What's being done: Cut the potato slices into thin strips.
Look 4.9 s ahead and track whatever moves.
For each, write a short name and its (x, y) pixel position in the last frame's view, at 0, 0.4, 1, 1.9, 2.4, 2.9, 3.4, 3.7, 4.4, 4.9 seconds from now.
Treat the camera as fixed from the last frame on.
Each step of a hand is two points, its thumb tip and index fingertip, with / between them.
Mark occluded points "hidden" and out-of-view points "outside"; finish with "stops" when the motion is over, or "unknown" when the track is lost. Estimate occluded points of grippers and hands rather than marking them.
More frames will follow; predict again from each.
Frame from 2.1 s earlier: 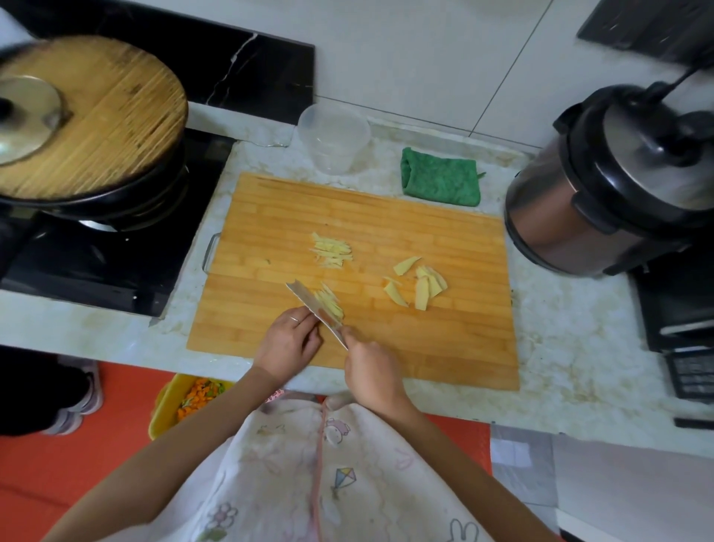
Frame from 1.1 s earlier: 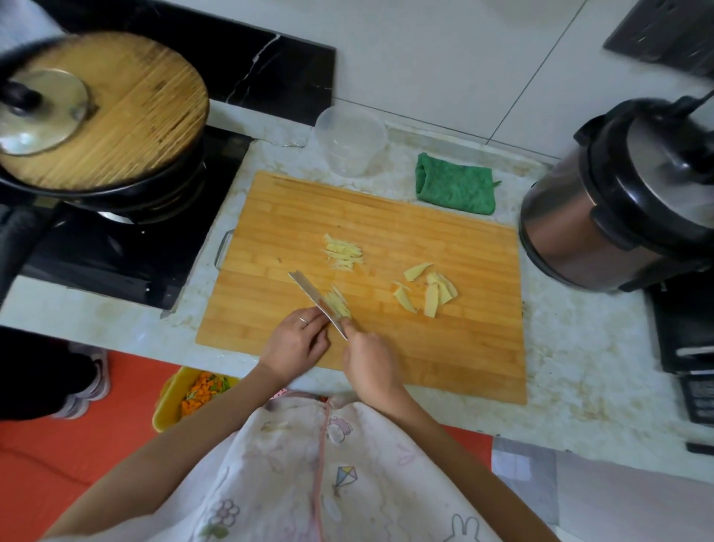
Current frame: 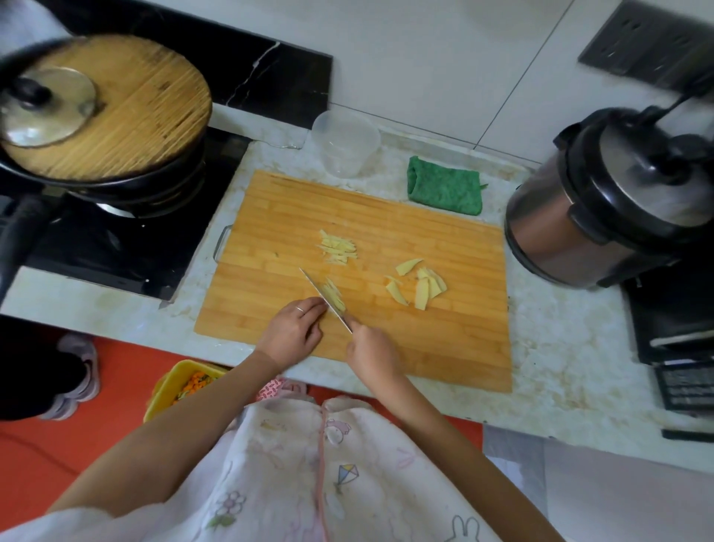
floral knife with green handle: (334, 308) (328, 290) (329, 311) (327, 310) (331, 309) (332, 313) (335, 311) (327, 289) (330, 309) (331, 307)
right hand: (355, 334)/(343, 305) (346, 314)/(333, 295) (353, 334)/(341, 308) (353, 333)/(344, 305) (353, 331)/(341, 304) (358, 335)/(347, 309) (358, 335)/(346, 309) (346, 312)/(333, 289) (354, 329)/(340, 303) (355, 329)/(341, 305)

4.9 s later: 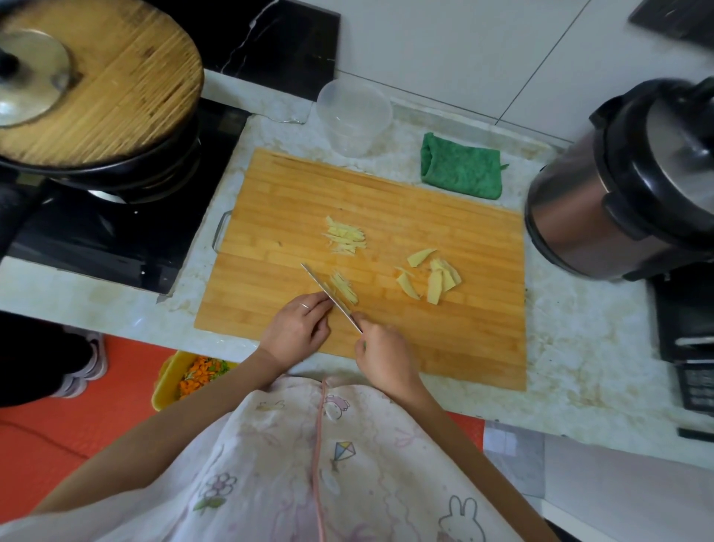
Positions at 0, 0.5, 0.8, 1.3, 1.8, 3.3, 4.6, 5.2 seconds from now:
floral knife with green handle: (339, 305) (341, 282) (347, 302) (344, 300) (341, 298) (346, 303) (344, 289) (341, 308)
right hand: (364, 329)/(349, 302) (357, 305)/(349, 301) (367, 330)/(366, 335) (363, 325)/(357, 329) (362, 324)/(356, 327) (370, 320)/(352, 302) (364, 314)/(361, 316) (371, 324)/(351, 299)

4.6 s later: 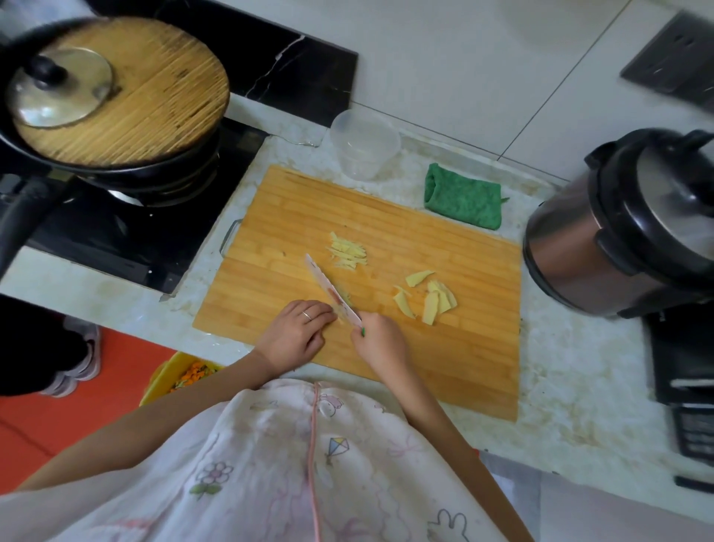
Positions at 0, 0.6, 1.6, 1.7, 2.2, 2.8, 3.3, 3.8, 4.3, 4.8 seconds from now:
floral knife with green handle: (341, 302) (336, 320) (332, 320) (333, 322) (329, 320) (318, 302) (421, 298) (431, 316) (424, 304) (413, 289)
left hand: (321, 328)/(332, 316) (318, 328)/(330, 317) (319, 327)/(328, 320) (320, 328)/(328, 319) (320, 325)/(326, 322) (319, 327)/(330, 317) (341, 308)/(334, 297) (352, 294)/(350, 291) (361, 271)/(357, 273) (402, 267)/(419, 245)
right hand: (359, 327)/(356, 329) (365, 338)/(347, 312) (359, 339)/(343, 315) (360, 339)/(345, 315) (356, 339)/(340, 315) (347, 319)/(331, 301) (420, 314)/(410, 313) (427, 332)/(419, 333) (420, 322)/(413, 308) (428, 325)/(432, 294)

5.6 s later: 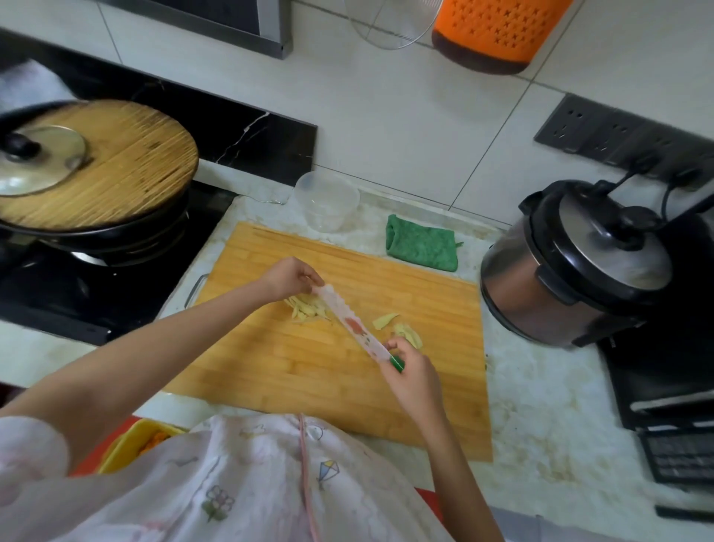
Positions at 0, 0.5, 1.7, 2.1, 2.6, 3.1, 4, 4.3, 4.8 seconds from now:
floral knife with green handle: (364, 335) (434, 343) (450, 383) (426, 375) (392, 347) (386, 296) (396, 278) (375, 281) (337, 280)
small stack of potato slices: (399, 334) (399, 334) (404, 351) (354, 311) (334, 319) (343, 317) (352, 304) (318, 290) (298, 299)
left hand: (310, 291)/(318, 288) (350, 332)/(364, 326) (389, 344)/(389, 349) (348, 324)/(345, 305) (334, 318)/(336, 298) (345, 322)/(342, 308) (345, 305)/(348, 296) (308, 293)/(313, 284) (294, 300)/(302, 295)
right hand: (380, 360)/(377, 353) (430, 365)/(429, 361) (440, 407)/(443, 398) (421, 401)/(421, 392) (387, 365)/(381, 342) (346, 327)/(355, 319) (359, 312)/(368, 307) (348, 310)/(351, 302) (311, 305)/(311, 301)

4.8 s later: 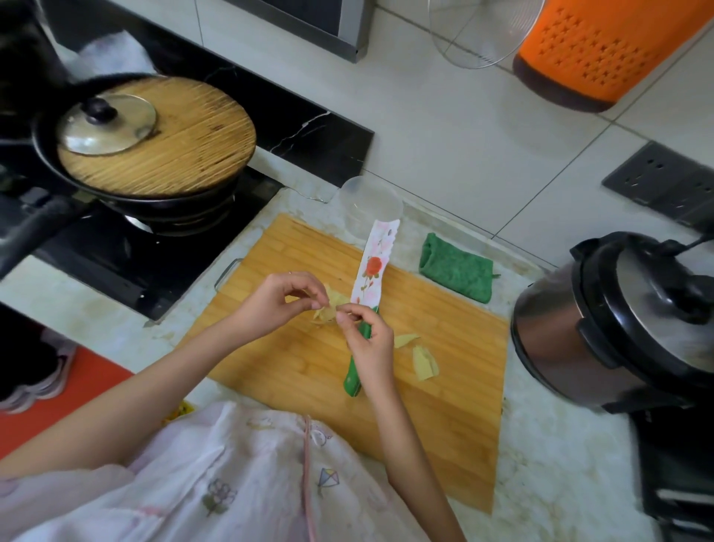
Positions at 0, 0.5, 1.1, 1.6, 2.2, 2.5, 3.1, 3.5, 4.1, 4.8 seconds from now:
floral knife with green handle: (367, 294) (384, 290) (388, 306) (388, 358) (402, 364) (406, 363) (391, 350) (368, 339) (372, 346) (379, 370)
small stack of potato slices: (326, 307) (307, 303) (285, 332) (281, 350) (333, 374) stops
left hand: (320, 304)/(329, 302) (304, 304)/(312, 292) (275, 329)/(288, 324) (280, 349)/(282, 336) (333, 319)/(332, 331) (356, 327)/(360, 322) (280, 291)/(282, 293) (282, 288)/(281, 290) (269, 303)/(277, 302) (325, 369)/(330, 347)
right hand: (337, 313)/(337, 309) (354, 307)/(349, 303) (378, 324)/(373, 300) (381, 380)/(400, 354) (391, 388)/(412, 365) (394, 388)/(416, 363) (382, 373)/(397, 347) (362, 365)/(386, 334) (365, 372)/(390, 340) (368, 391)/(382, 366)

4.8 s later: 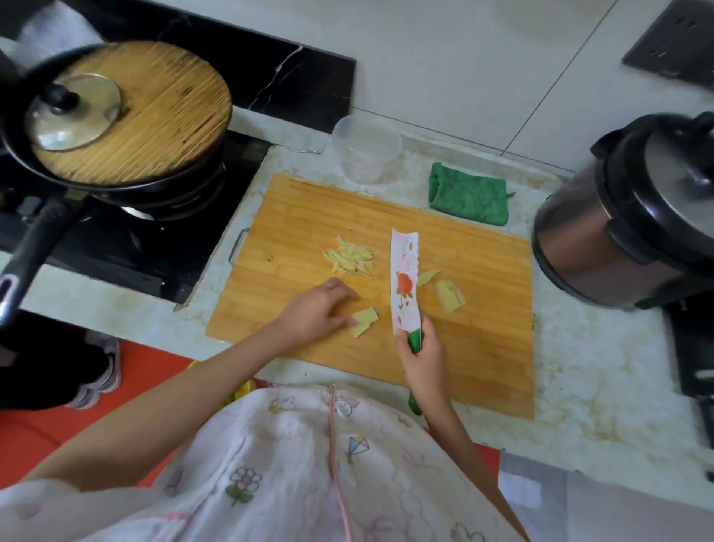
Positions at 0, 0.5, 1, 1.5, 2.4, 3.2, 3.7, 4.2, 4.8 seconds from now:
floral knife with green handle: (407, 310) (418, 317) (415, 320) (395, 319) (383, 316) (378, 317) (370, 309) (366, 310) (357, 324)
small stack of potato slices: (363, 322) (375, 316) (352, 313) (329, 309) (328, 309) (333, 314) (334, 313) (336, 314) (340, 313)
left hand: (354, 318)/(355, 297) (370, 322)/(370, 302) (376, 315)/(378, 300) (334, 309)/(328, 294) (336, 301)/(326, 291) (316, 313)/(330, 304) (322, 321)/(329, 305) (328, 318)/(331, 301) (329, 328)/(335, 311)
right hand: (400, 331)/(410, 305) (410, 341)/(420, 317) (409, 342)/(419, 318) (395, 344)/(400, 318) (382, 341)/(386, 314) (380, 339)/(383, 315) (386, 330)/(378, 310) (384, 330)/(373, 309) (376, 341)/(361, 321)

